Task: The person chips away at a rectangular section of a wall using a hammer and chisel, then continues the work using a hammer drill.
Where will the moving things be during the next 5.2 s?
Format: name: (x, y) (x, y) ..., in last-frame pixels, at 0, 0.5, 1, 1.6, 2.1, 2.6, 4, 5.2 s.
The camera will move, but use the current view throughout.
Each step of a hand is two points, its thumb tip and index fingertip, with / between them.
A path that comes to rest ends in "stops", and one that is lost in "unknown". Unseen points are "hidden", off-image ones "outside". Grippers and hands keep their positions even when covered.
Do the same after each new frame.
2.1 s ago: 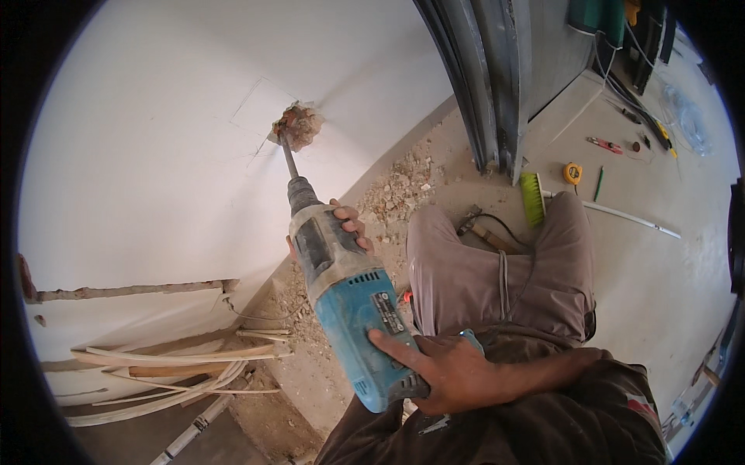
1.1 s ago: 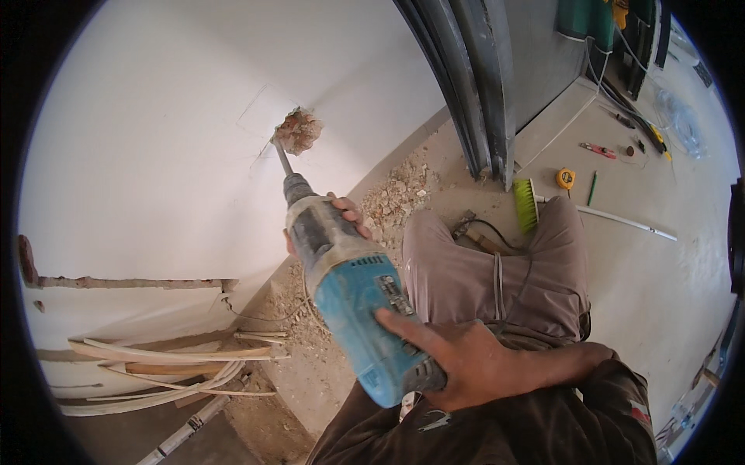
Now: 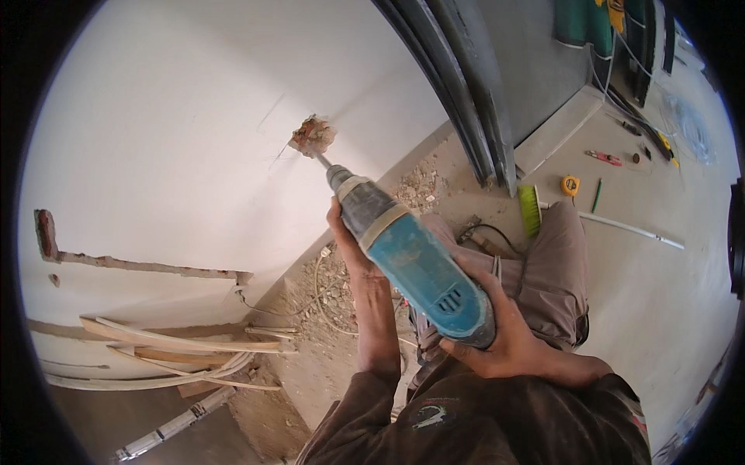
blue Makita hammer drill: (398, 246) (414, 207) (402, 106) (446, 163) (413, 158) (347, 130) (477, 174) (430, 245)
left hand: (331, 202)/(365, 190) (340, 173)/(376, 157) (323, 108)/(356, 92) (369, 151)/(415, 136) (329, 137)/(378, 118) (289, 140)/(332, 96) (414, 151)/(418, 158) (368, 209)/(399, 197)
right hand: (450, 344)/(467, 257) (468, 301)/(484, 219) (497, 147)/(498, 97) (537, 235)/(535, 171) (478, 249)/(495, 166) (385, 204)/(378, 90) (543, 203)/(529, 189) (471, 325)/(489, 266)

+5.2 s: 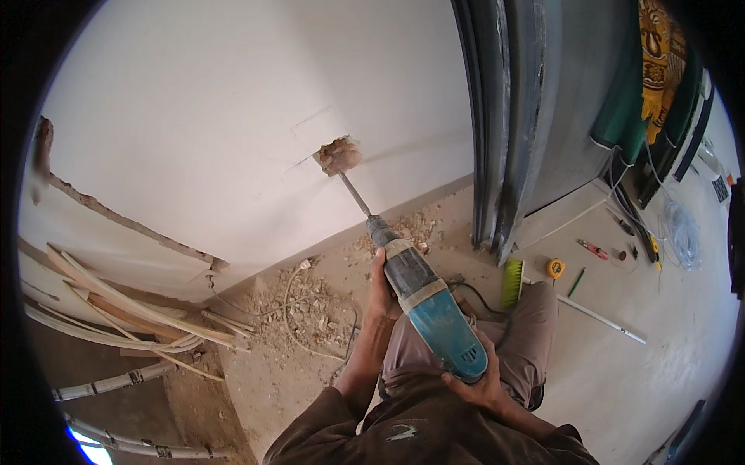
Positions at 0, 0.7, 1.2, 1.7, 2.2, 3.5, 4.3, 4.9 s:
blue Makita hammer drill: (425, 300) (361, 303) (361, 298) (375, 288) (456, 240) (419, 289) (398, 288) (432, 295)
left hand: (376, 249)/(407, 245) (321, 253)/(360, 244) (321, 248)/(361, 237) (330, 245)/(370, 233) (393, 208)/(419, 200) (371, 244)/(394, 243) (356, 241)/(381, 244) (391, 241)/(401, 245)
right hand: (444, 379)/(473, 330) (385, 394)/(388, 342) (382, 389)/(384, 335) (411, 376)/(414, 314) (501, 312)/(505, 271) (455, 366)/(468, 310) (424, 361)/(438, 311) (453, 375)/(472, 324)

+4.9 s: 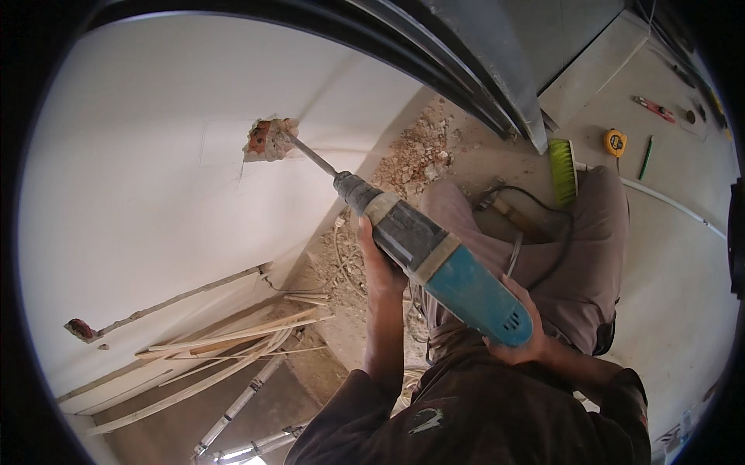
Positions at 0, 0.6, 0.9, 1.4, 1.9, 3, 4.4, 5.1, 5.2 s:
blue Makita hammer drill: (436, 259) (441, 168) (431, 218) (437, 254) (431, 257) (441, 220) (343, 304) (372, 286) (385, 282)
left hand: (355, 218)/(384, 202) (332, 145)/(368, 127) (337, 191)/(370, 170) (355, 217)/(386, 198) (349, 207)/(387, 188) (335, 175)/(377, 149) (303, 238)/(331, 234) (316, 230)/(348, 226) (325, 226)/(359, 220)
right hand: (488, 346)/(502, 279) (535, 259)/(528, 180) (522, 305)/(520, 225) (493, 338)/(510, 272) (475, 340)/(498, 279) (504, 311)/(516, 270) (378, 383)/(377, 350) (422, 370)/(402, 351) (428, 370)/(420, 345)

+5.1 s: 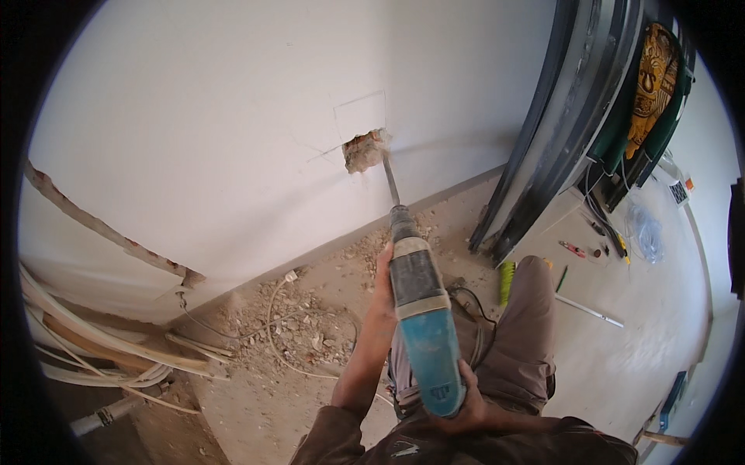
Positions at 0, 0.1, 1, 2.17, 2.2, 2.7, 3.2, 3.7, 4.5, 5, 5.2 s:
blue Makita hammer drill: (423, 308) (433, 306) (463, 293) (457, 290) (459, 290) (440, 314) (442, 312) (430, 307) (442, 272) (509, 151) (525, 260)
left hand: (385, 242)/(423, 248) (395, 242)/(429, 248) (429, 238)/(450, 240) (417, 235)/(442, 237) (418, 235)/(441, 236) (386, 258)/(421, 253) (400, 244)/(437, 253) (392, 234)/(429, 240) (391, 200)/(429, 202) (415, 117)/(462, 113) (430, 187)/(477, 182)
right hand: (427, 414)/(431, 381) (437, 411)/(442, 378) (473, 368)/(499, 319) (469, 372)/(495, 318) (469, 372)/(497, 318) (473, 400)/(494, 337) (452, 408)/(489, 350) (434, 409)/(464, 356) (450, 400)/(500, 321) (618, 244)/(574, 177) (567, 396)/(572, 313)

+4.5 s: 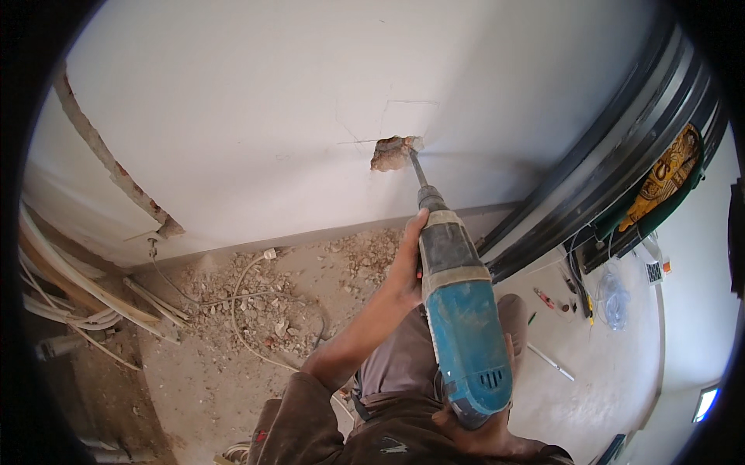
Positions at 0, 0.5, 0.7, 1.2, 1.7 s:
blue Makita hammer drill: (458, 291) (555, 200) (539, 296) (444, 329) (415, 330)
left hand: (424, 208)/(456, 220) (473, 138)/(512, 150) (469, 208)/(507, 216) (416, 249)/(449, 264) (395, 263)/(438, 256)
right hand: (438, 414)/(497, 347) (634, 299)/(603, 238) (555, 420)/(566, 350) (425, 421)/(474, 380) (399, 418)/(426, 379)

